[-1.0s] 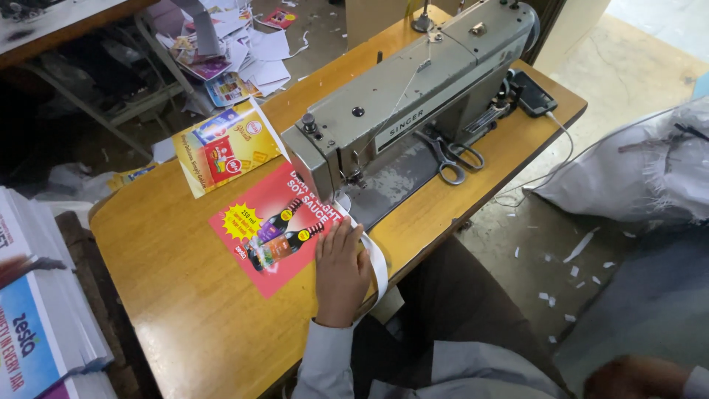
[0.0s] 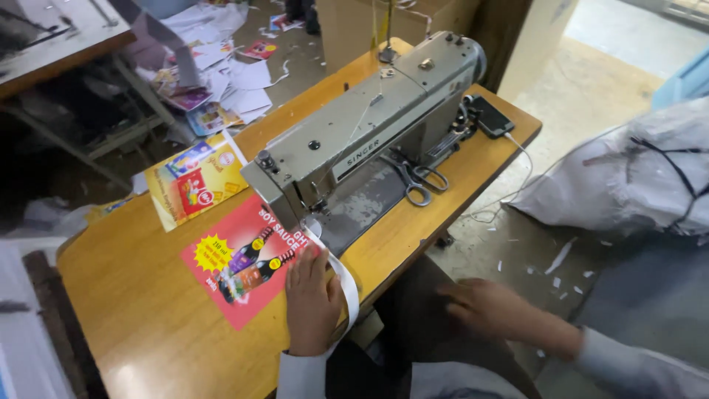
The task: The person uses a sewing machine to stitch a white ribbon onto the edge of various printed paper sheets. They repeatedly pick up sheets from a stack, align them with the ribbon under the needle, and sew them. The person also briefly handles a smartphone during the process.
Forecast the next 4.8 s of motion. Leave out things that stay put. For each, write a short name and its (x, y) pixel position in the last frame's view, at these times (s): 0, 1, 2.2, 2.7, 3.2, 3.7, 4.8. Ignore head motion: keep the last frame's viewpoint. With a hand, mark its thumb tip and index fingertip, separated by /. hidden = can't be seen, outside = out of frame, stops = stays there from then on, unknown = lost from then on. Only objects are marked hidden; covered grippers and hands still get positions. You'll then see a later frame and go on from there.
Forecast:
red soy sauce printed sheet: (246, 257) (251, 263) (257, 268) (242, 248) stops
left hand: (335, 279)/(326, 252) (415, 361)/(423, 370) (363, 287)/(339, 267) (351, 278)/(330, 262) (356, 286)/(339, 272) (365, 288)/(343, 275) (361, 284)/(347, 267)
right hand: (448, 308)/(437, 291) (373, 303)/(360, 281) (394, 326)/(374, 304) (381, 319)/(364, 299) (373, 318)/(360, 297) (385, 321)/(363, 302) (493, 141)/(515, 112)

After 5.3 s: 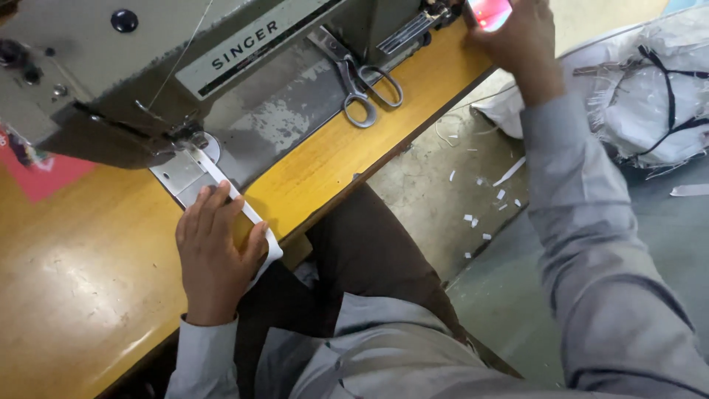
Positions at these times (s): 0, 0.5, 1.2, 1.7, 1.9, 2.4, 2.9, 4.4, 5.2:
smartphone: (489, 11) (523, 51) (529, 44) (525, 40) (525, 38) (520, 38) (522, 39) (508, 34) (508, 31)
right hand: (466, 37)/outside (487, 73)/(543, 63) (492, 60)/(552, 48) (489, 58)/(549, 45) (490, 56)/(547, 45) (486, 57)/(542, 46) (487, 56)/(544, 46) (479, 47)/(532, 22) (482, 48)/(528, 32)

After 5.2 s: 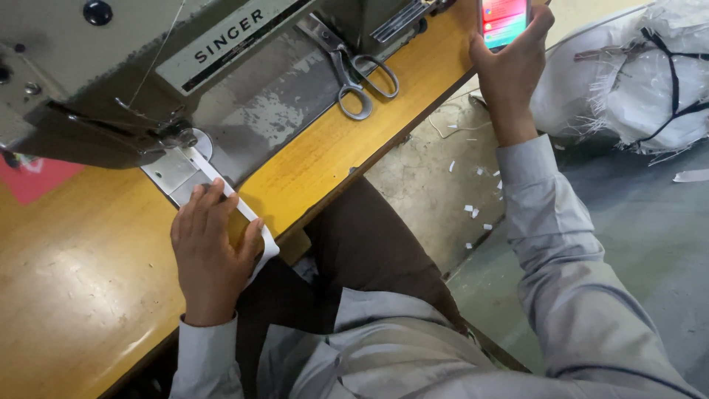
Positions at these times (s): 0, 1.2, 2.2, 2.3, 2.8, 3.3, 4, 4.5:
smartphone: (504, 18) outside outside outside outside stops
right hand: (478, 36)/(524, 18) (475, 25)/(523, 10) (463, 15)/outside (461, 15)/outside (499, 22)/(512, 24) (491, 23)/(506, 16) (493, 24)/(506, 23) (491, 23)/(499, 29)

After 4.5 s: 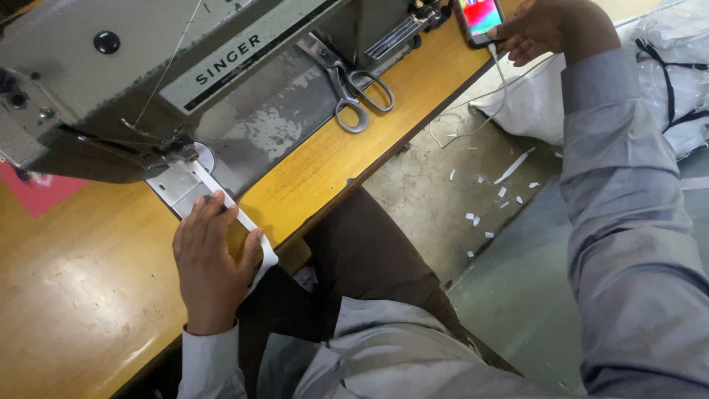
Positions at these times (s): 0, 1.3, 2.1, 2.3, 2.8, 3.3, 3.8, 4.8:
white ribbon: (245, 219) (246, 221) (261, 234) (261, 230) (239, 214) (256, 215) (252, 225) (247, 219)
left hand: (257, 233)/(235, 212) (263, 230)/(237, 212) (334, 315)/(328, 322) (354, 346)/(337, 342) (241, 235)/(202, 207) (255, 231)/(230, 213) (266, 247)/(240, 230) (248, 233)/(232, 221)
right hand: (487, 36)/(495, 42) (508, 29)/(498, 11) (273, 268)/(260, 236) (272, 259)/(255, 228) (278, 265)/(256, 240) (292, 280)/(272, 254) (279, 295)/(252, 270) (268, 280)/(245, 254)

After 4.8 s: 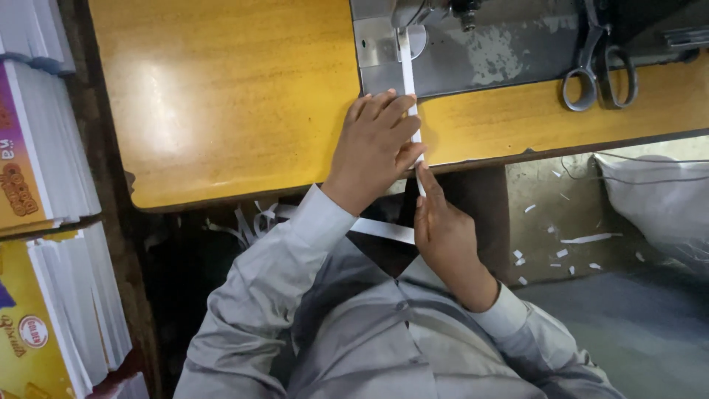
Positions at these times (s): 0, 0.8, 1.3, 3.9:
white ribbon: (415, 131) (422, 146) (405, 118) (411, 103)
metal scissors: (596, 58) (596, 58) (588, 70) (593, 57)
left hand: (429, 145)/(417, 125) (423, 124)/(410, 103) outside outside
right hand: (420, 197)/(417, 162) (414, 197)/(421, 156) (576, 87)/(591, 73) (640, 58)/(654, 36)

